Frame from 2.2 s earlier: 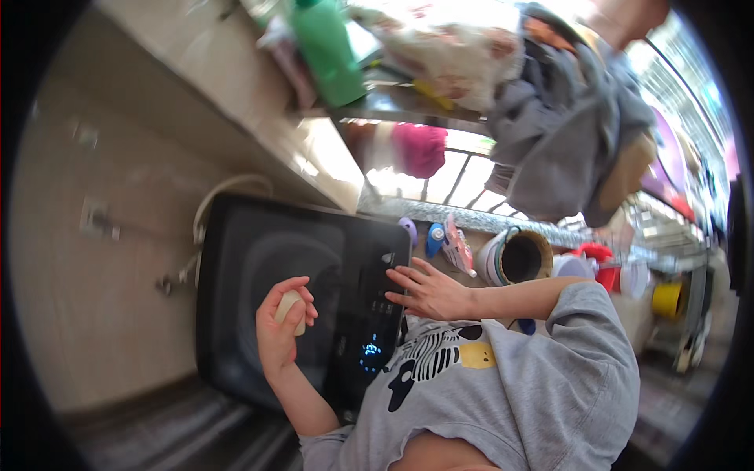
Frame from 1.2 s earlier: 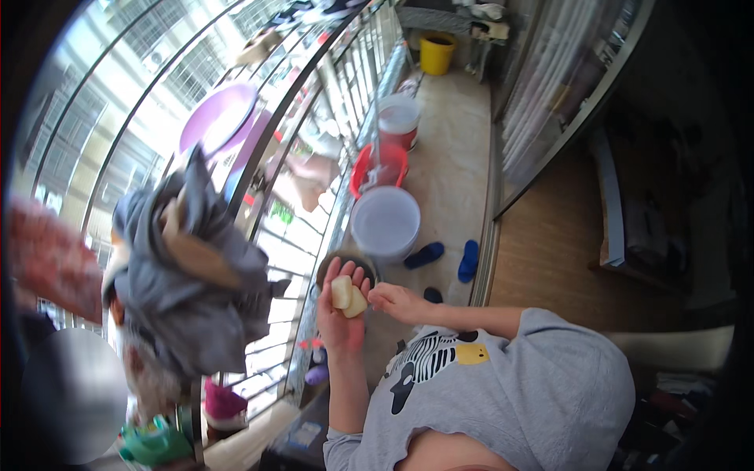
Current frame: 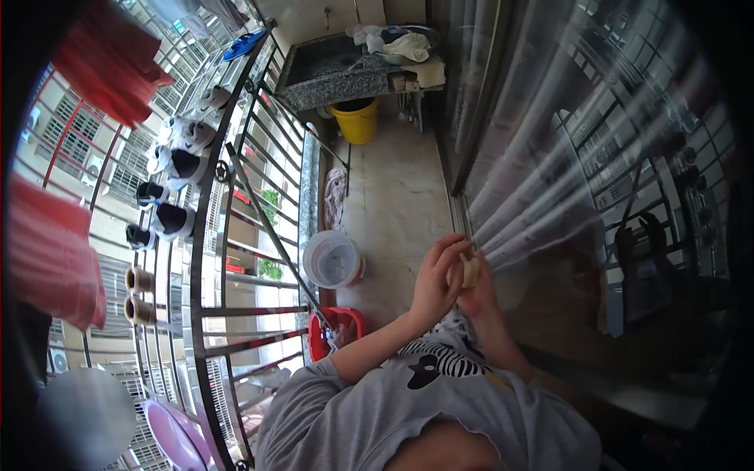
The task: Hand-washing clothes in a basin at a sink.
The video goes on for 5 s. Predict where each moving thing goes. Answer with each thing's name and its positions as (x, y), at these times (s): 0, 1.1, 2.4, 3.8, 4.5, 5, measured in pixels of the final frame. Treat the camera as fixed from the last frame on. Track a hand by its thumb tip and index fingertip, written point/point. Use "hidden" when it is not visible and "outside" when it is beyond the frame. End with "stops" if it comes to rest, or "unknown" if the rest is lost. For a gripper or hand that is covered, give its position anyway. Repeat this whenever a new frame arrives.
pale yellow soap pieces: (467, 271) (373, 46) (368, 17) (410, 33) (399, 22) (399, 22)
white and pink plastic bag: (366, 37) (366, 37) (366, 16) (413, 30) (398, 23) (398, 23)
pale yellow patterned underwear: hidden hidden (397, 18) (407, 53) (329, 50) (322, 76)
left hand: (460, 266)/(468, 243) (294, 70)/(294, 68) (349, 24)/(362, 27) (387, 44)/(388, 43) (314, 27)/(318, 27) (324, 48)/(325, 51)
right hand: (479, 252)/(463, 247) (375, 46)/(370, 54) (366, 25)/(365, 21) (409, 38)/(413, 33) (338, 20)/(340, 21) (331, 14)/(335, 14)

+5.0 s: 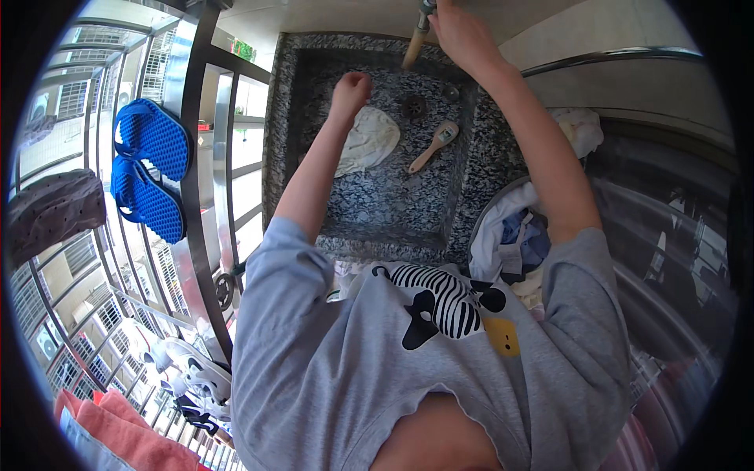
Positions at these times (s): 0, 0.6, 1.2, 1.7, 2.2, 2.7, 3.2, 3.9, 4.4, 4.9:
pale yellow patterned underwear: (365, 140) (365, 140) (365, 140) (365, 140) (365, 140) (352, 144) (370, 132) (390, 118) (379, 103) (405, 97)
metal faucet lever: (430, 9) (452, 9) stops
left hand: (367, 77)/(369, 78) (399, 77)/(407, 75) (413, 94)/(416, 94) (415, 100)/(411, 94) (398, 111)/(402, 109) (366, 172)/(357, 176) (354, 110)/(357, 117) (373, 120)/(375, 109) (372, 114)/(361, 93) (385, 87)/(400, 86)
right hand: (433, 12)/(440, 7) (462, 34)/(463, 29) (417, 85)/(409, 87) (405, 89)/(393, 94) (388, 100)/(380, 106) (380, 107)/(374, 110) (370, 123)/(369, 118) (409, 94)/(405, 99) (396, 90)/(391, 86) (417, 92)/(413, 87)

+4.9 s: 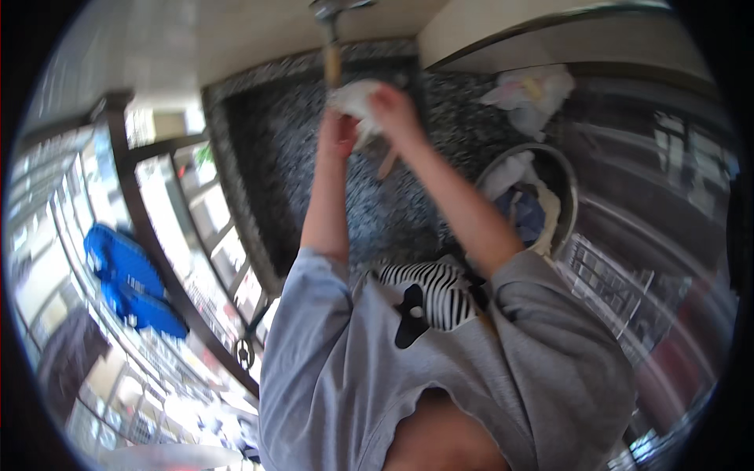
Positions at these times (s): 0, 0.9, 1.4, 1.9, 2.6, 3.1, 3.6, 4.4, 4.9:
pale yellow soap pieces: (531, 87) (540, 91) (543, 93) (520, 102) (471, 122) (333, 110) (401, 4) (359, 184) hidden
pale yellow patterned underwear: (357, 105) (363, 142) (370, 125) (358, 116) (337, 113) (324, 157) (357, 109) (311, 149) (307, 202)
metal faucet lever: (358, 4) (358, 4) (358, 4) (358, 4) (358, 4) (358, 4) (365, 4) (339, 31) (339, 31)
left hand: (335, 98)/(350, 91) (351, 141)/(352, 135) (331, 101)/(335, 98) (313, 110)/(321, 103) (314, 95)/(309, 87) (306, 148)/(303, 123) (337, 85)/(345, 80) (296, 131)/(282, 108) (335, 138)/(323, 113)
right hand: (367, 97)/(362, 92) (381, 148)/(377, 141) (548, 92)/(548, 90) (524, 89)/(534, 80) (457, 122)/(456, 118) (321, 90)/(318, 95) outside (349, 185)/(344, 178) (306, 207)/(303, 190)

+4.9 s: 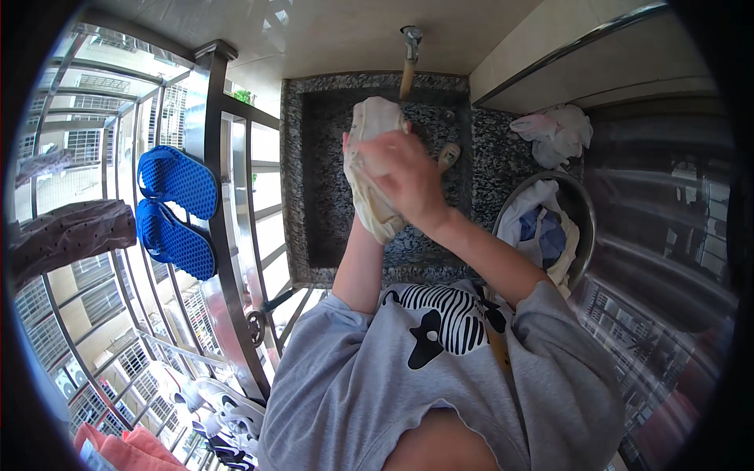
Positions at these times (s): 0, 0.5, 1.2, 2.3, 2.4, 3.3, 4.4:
pale yellow patterned underwear: (373, 165) (395, 173) (400, 187) (405, 186) (400, 169) (388, 176) (388, 168)
left hand: (393, 136)/(386, 115) (406, 141)/(408, 115) (395, 133)/(418, 113) (370, 146)/(370, 121) (379, 143)/(378, 123) (367, 146)/(389, 135) (371, 158)/(383, 146)
right hand: (366, 178)/(367, 162) (390, 160)/(377, 153) (413, 133)/(403, 125) (404, 144)/(393, 132) (372, 184)/(364, 173) (413, 142)/(412, 143) (377, 166)/(379, 165)

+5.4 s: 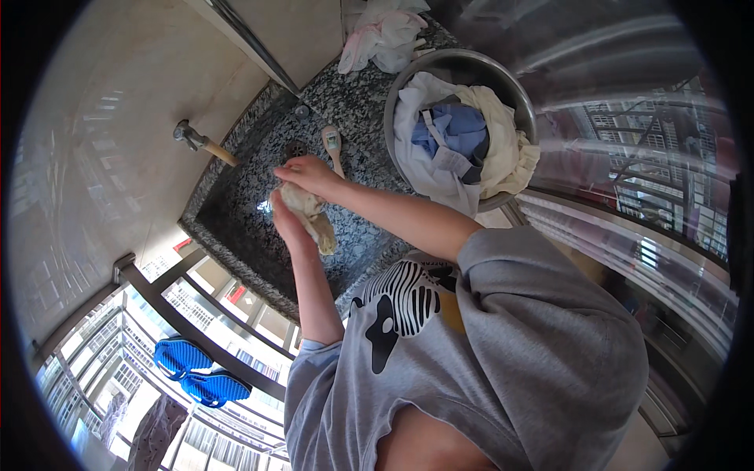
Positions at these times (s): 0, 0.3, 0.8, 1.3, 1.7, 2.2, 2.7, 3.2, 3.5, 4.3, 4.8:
pale yellow soap pieces: hidden hidden hidden hidden hidden hidden hidden (328, 182) (349, 163) hidden hidden
pale yellow patterned underwear: (306, 212) (327, 183) (381, 122) (315, 138) (246, 213) (296, 176) (286, 190) (286, 190) (292, 184) (285, 214) (277, 211)
metal basin of clothes: (461, 132) (461, 132) (459, 141) (348, 191) (298, 223) (286, 184) stops
cream ruffled garment: (504, 144) (504, 144) (506, 162) (386, 180) (324, 200) (286, 156) stops
left hand: (272, 194)/(287, 180) (312, 186)/(318, 172) (429, 172)/(418, 158) (333, 259)/(334, 249) (312, 275)/(307, 268) (235, 218)/(227, 213) (212, 135)/(202, 125) (204, 112)/(185, 113) (314, 193)/(299, 180) (272, 214)/(270, 197) (277, 211)/(277, 196)
right hand: (272, 177)/(279, 182) (307, 145)/(313, 156) (431, 23)/(443, 56) outside/(368, 27) (231, 142)/(251, 152) (317, 168)/(334, 164) (317, 176)/(340, 183) (312, 175)/(318, 187) (327, 155)/(335, 161) (270, 186)/(279, 189) (272, 208)/(272, 209)

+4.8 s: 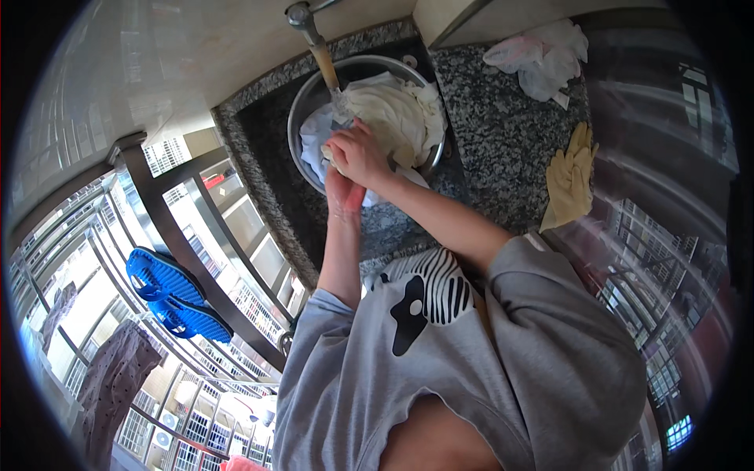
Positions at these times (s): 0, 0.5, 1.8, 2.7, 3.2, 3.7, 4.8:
pale yellow patterned underwear: (336, 157) (349, 157) (352, 155) (385, 180) (387, 166) (397, 159) (385, 157)
left hand: (335, 155)/(344, 140) (300, 165)/(326, 147) (334, 147)/(349, 141) (377, 185)/(375, 158) (342, 156)/(372, 139) (332, 178)/(337, 177) (366, 138)/(391, 135)
right hand: (334, 152)/(333, 153) (327, 173)/(323, 169) (390, 154)/(394, 149) (381, 147)/(379, 159) (381, 215)/(376, 207) (344, 200)/(351, 194) (360, 142)/(372, 144)

